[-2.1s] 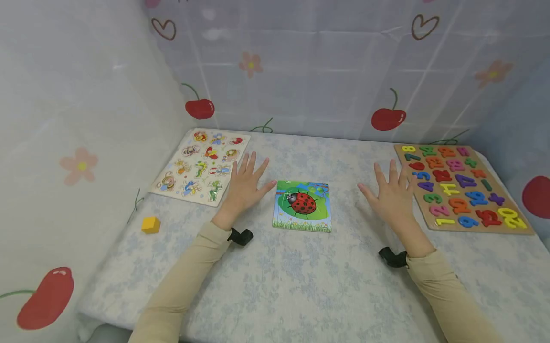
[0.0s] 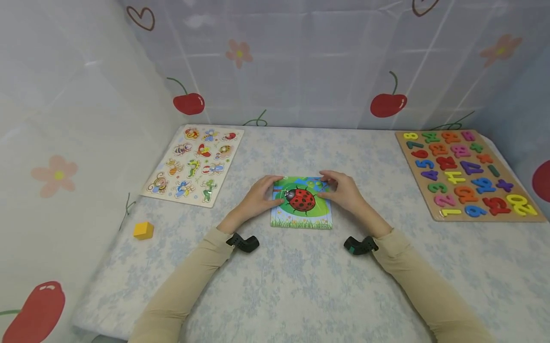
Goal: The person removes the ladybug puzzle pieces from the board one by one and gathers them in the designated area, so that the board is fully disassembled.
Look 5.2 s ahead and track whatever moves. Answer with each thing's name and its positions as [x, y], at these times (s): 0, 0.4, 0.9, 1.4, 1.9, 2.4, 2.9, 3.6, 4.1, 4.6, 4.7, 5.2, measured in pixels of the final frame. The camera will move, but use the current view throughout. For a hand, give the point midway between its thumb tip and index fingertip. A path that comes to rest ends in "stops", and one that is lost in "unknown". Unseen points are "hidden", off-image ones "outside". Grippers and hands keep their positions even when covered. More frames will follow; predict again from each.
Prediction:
blue sky corner puzzle piece: [320, 185] [319, 185] [319, 185] [318, 185] [318, 185] [344, 177] [383, 176] stops
left hand: [287, 189] [287, 189] [293, 199] [312, 213] stops
right hand: [321, 184] [319, 184] [319, 183] [320, 182] [323, 180] [353, 168] [393, 168] [339, 173] [316, 183] stops

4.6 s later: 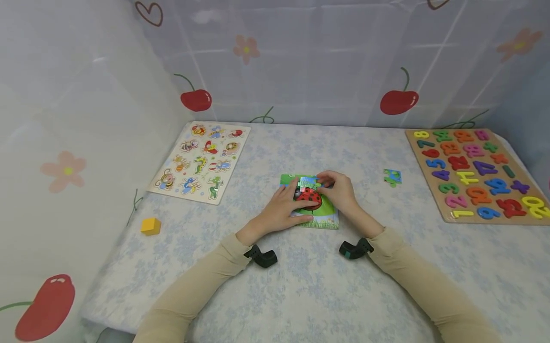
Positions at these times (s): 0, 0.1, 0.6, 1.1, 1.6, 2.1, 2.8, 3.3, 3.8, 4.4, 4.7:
blue, green and red edge puzzle piece: [308, 183] [308, 182] [309, 183] [309, 183] [307, 183] [308, 183] [357, 173] stops
left hand: [315, 211] [315, 211] [316, 211] [312, 207] [312, 208] [313, 208] [311, 208] [295, 209] [293, 212] unknown
right hand: [319, 183] [319, 182] [320, 180] [320, 180] [320, 178] [323, 173] [373, 166] [379, 165] [316, 180] [299, 181] [298, 178]

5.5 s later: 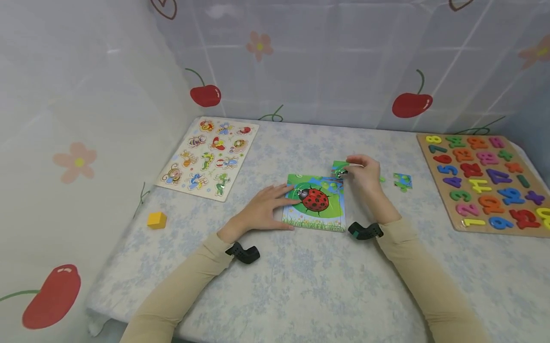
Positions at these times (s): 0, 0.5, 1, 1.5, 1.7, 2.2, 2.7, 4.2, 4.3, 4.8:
ladybug puzzle base board: [315, 202] [304, 198] stops
light green puzzle piece with red spotted tab: [332, 203] [320, 198] [316, 197] [317, 197] [317, 197] [316, 196] [316, 195] [377, 196] [392, 201] [408, 204]
red black-spotted puzzle piece: [315, 201] [304, 197] stops
green edge puzzle piece with ladybug face: [297, 198] [287, 197] stops
light green and white corner puzzle piece: [334, 222] [323, 216] stops
grass edge puzzle piece with ladybug legs: [314, 221] [302, 216] stops
white and green grassy corner puzzle piece: [293, 217] [282, 212] stops
left hand: [299, 216] [289, 210] [285, 207] [285, 205] [287, 202] [298, 211] [299, 212] [309, 216] stops
right hand: [347, 163] [354, 164] [349, 166] [323, 185] [323, 194] [322, 195] [320, 195] [387, 189] [399, 192] [418, 196]

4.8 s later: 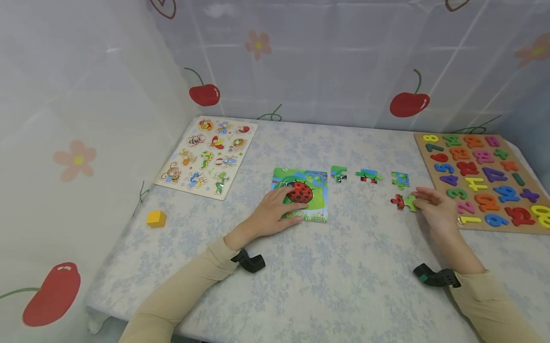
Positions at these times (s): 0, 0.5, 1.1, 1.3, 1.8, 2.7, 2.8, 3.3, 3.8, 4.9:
red black-spotted puzzle piece: [300, 193] [300, 193] [300, 193] [300, 194] [299, 191] [329, 183] [341, 184] [373, 197] stops
left hand: [306, 213] [301, 209] [292, 208] [292, 208] [292, 208] [292, 208] [292, 208] [292, 208] [289, 198] [284, 193]
right hand: [415, 194] [389, 186] [309, 190] [306, 191] [306, 188] [339, 175] [351, 176] [384, 187] [379, 186] [288, 190]

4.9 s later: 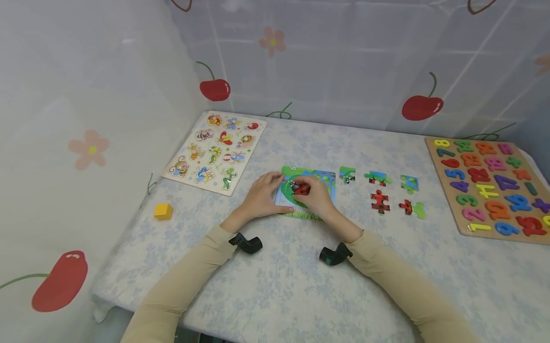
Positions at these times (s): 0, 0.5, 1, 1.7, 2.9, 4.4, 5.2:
green edge puzzle piece with ladybug face: [290, 191] [291, 189] [313, 181] [347, 196] stops
light green and white corner puzzle piece: [325, 214] [325, 214] [325, 214] [325, 214] [325, 212] [400, 228] [419, 243]
right hand: [296, 188] [299, 183] [322, 178] [357, 189] [327, 208] [408, 218] [429, 226]

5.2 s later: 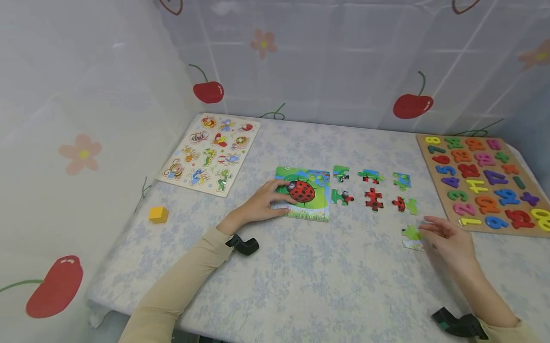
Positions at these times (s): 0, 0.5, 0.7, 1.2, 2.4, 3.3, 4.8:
grass edge puzzle piece with ladybug legs: [300, 212] [300, 212] [300, 212] [298, 210] [365, 218] [378, 230] [378, 230]
white and green grassy corner puzzle piece: [281, 206] [281, 206] [281, 206] [281, 206] [281, 206] [281, 206] [299, 199]
right hand: [421, 222] [334, 207] [313, 204] [303, 205] [375, 210] [363, 213] [303, 190]

